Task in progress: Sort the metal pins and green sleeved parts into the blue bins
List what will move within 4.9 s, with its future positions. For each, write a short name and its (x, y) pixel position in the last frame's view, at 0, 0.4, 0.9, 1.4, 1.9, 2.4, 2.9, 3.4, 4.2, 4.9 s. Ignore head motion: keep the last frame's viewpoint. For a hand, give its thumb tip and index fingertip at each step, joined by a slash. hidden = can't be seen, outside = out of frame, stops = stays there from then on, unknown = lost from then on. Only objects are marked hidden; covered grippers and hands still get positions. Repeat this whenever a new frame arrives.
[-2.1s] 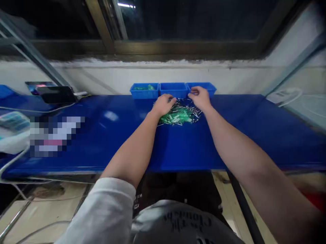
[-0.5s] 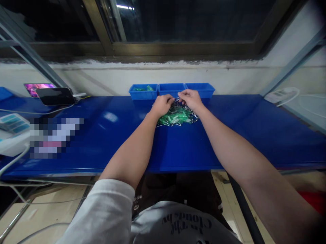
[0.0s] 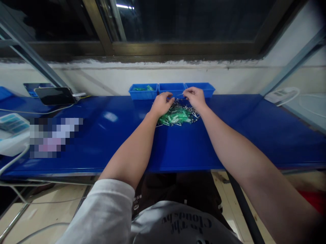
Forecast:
thin metal pin: hidden hidden hidden hidden hidden (176, 97) (177, 95) (180, 87) hidden hidden
left hand: (173, 99)/(173, 95) (172, 102)/(172, 99) (174, 103)/(173, 99) (173, 105)/(174, 104) (173, 105)/(173, 103) (176, 101)/(178, 100) (174, 98)/(174, 101) (170, 96)/(170, 93) (171, 100)/(171, 98) (172, 105)/(173, 106)
right hand: (182, 90)/(182, 93) (193, 91)/(194, 82) (191, 90)/(193, 85) (176, 108)/(177, 105) (176, 104)/(177, 105) (175, 95)/(177, 103) (177, 88)/(175, 95) (178, 88)/(179, 86) (178, 94)/(180, 84) (176, 105)/(174, 106)

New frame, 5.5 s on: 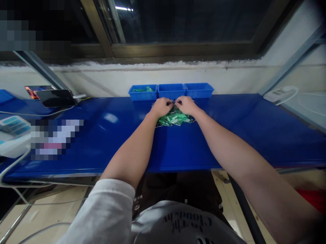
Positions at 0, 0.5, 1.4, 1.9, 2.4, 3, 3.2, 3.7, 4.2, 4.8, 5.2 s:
thin metal pin: hidden hidden hidden hidden hidden hidden hidden (174, 100) (176, 98) (192, 90) hidden
left hand: (171, 105)/(173, 106) (175, 101)/(176, 100) (171, 98)/(173, 99) (170, 100)/(171, 97) (170, 103)/(171, 101) (171, 107)/(174, 107) (171, 107)/(174, 107) (173, 103)/(174, 103) (172, 100)/(172, 101) (171, 103)/(171, 100) (171, 104)/(171, 102)
right hand: (176, 103)/(174, 105) (174, 98)/(177, 103) (178, 93)/(179, 96) unknown

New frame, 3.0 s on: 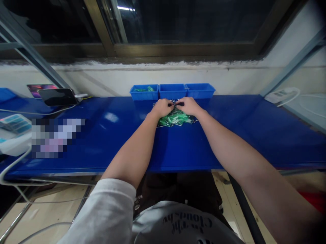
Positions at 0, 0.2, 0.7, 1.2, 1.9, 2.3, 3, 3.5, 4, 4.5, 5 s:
thin metal pin: hidden hidden (176, 100) (177, 98) (194, 90) hidden hidden hidden hidden hidden hidden
thin metal pin: hidden hidden hidden hidden hidden hidden hidden (174, 100) (175, 101) (176, 99) (192, 92)
left hand: (173, 107)/(175, 107) (173, 107)/(175, 107) (174, 104)/(175, 103) (173, 100)/(173, 101) (172, 103)/(172, 101) (172, 104)/(172, 102) (172, 107)/(174, 107) (173, 102)/(177, 102) (174, 104)/(176, 98) (174, 101)/(175, 98) (172, 104)/(173, 100)
right hand: (177, 107)/(174, 106) (178, 106)/(175, 105) (177, 101)/(174, 101) (176, 98)/(178, 97) (191, 89)/(195, 82) (187, 92)/(191, 84) (177, 106)/(175, 106) (175, 103)/(173, 101) (176, 102)/(176, 104) (176, 96)/(177, 98) (190, 90)/(192, 84)

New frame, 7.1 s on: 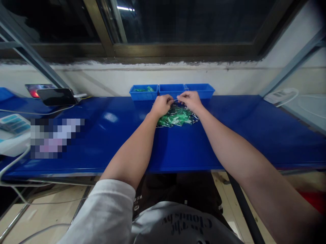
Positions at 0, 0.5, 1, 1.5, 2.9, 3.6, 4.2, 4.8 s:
thin metal pin: (177, 99) (190, 90) hidden hidden hidden hidden hidden hidden
left hand: (172, 101)/(173, 102) (170, 103)/(170, 99) (170, 107)/(171, 108) (173, 104)/(174, 105) (170, 99)/(170, 97) (171, 105)/(173, 106) (172, 107)/(174, 108) (174, 102)/(175, 103)
right hand: (175, 95)/(178, 100) (188, 92)/(190, 87) (186, 92)/(190, 81) (176, 105)/(172, 102) (177, 93)/(180, 84) (175, 106)/(177, 102) (177, 106)/(176, 106) (176, 96)/(177, 103)

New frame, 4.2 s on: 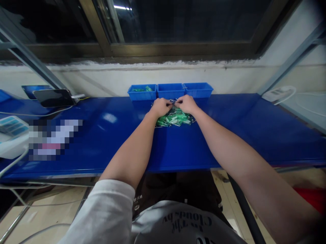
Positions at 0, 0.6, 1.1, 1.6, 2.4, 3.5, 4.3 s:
left hand: (170, 107)/(173, 107) (173, 102)/(174, 103) (172, 100)/(173, 101) (170, 103)/(170, 100) (170, 106)/(171, 103) (173, 101)/(174, 101) (169, 103)/(169, 100)
right hand: (175, 105)/(174, 106) (174, 96)/(175, 102) (173, 97)/(174, 99) (190, 92)/(190, 87) (173, 106)/(176, 106) (175, 96)/(175, 103) (189, 95)/(191, 87)

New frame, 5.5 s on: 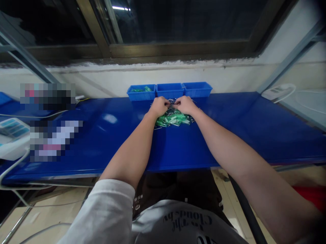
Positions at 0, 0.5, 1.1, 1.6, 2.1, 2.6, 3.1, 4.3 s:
thin metal pin: hidden (172, 101) (171, 100) (184, 88) hidden hidden hidden hidden
left hand: (166, 105)/(170, 106) (168, 104)/(173, 101) (171, 102)/(173, 100) (163, 101)/(164, 98) (167, 106)/(167, 104) (169, 103)/(173, 100) (170, 97)/(171, 96) (168, 106)/(166, 105)
right hand: (174, 106)/(173, 107) (173, 104)/(171, 104) (173, 100)/(172, 100) (185, 93)/(184, 87) (183, 96)/(185, 85) (174, 104)/(171, 101) (172, 101)/(171, 101) (181, 100)/(184, 88)

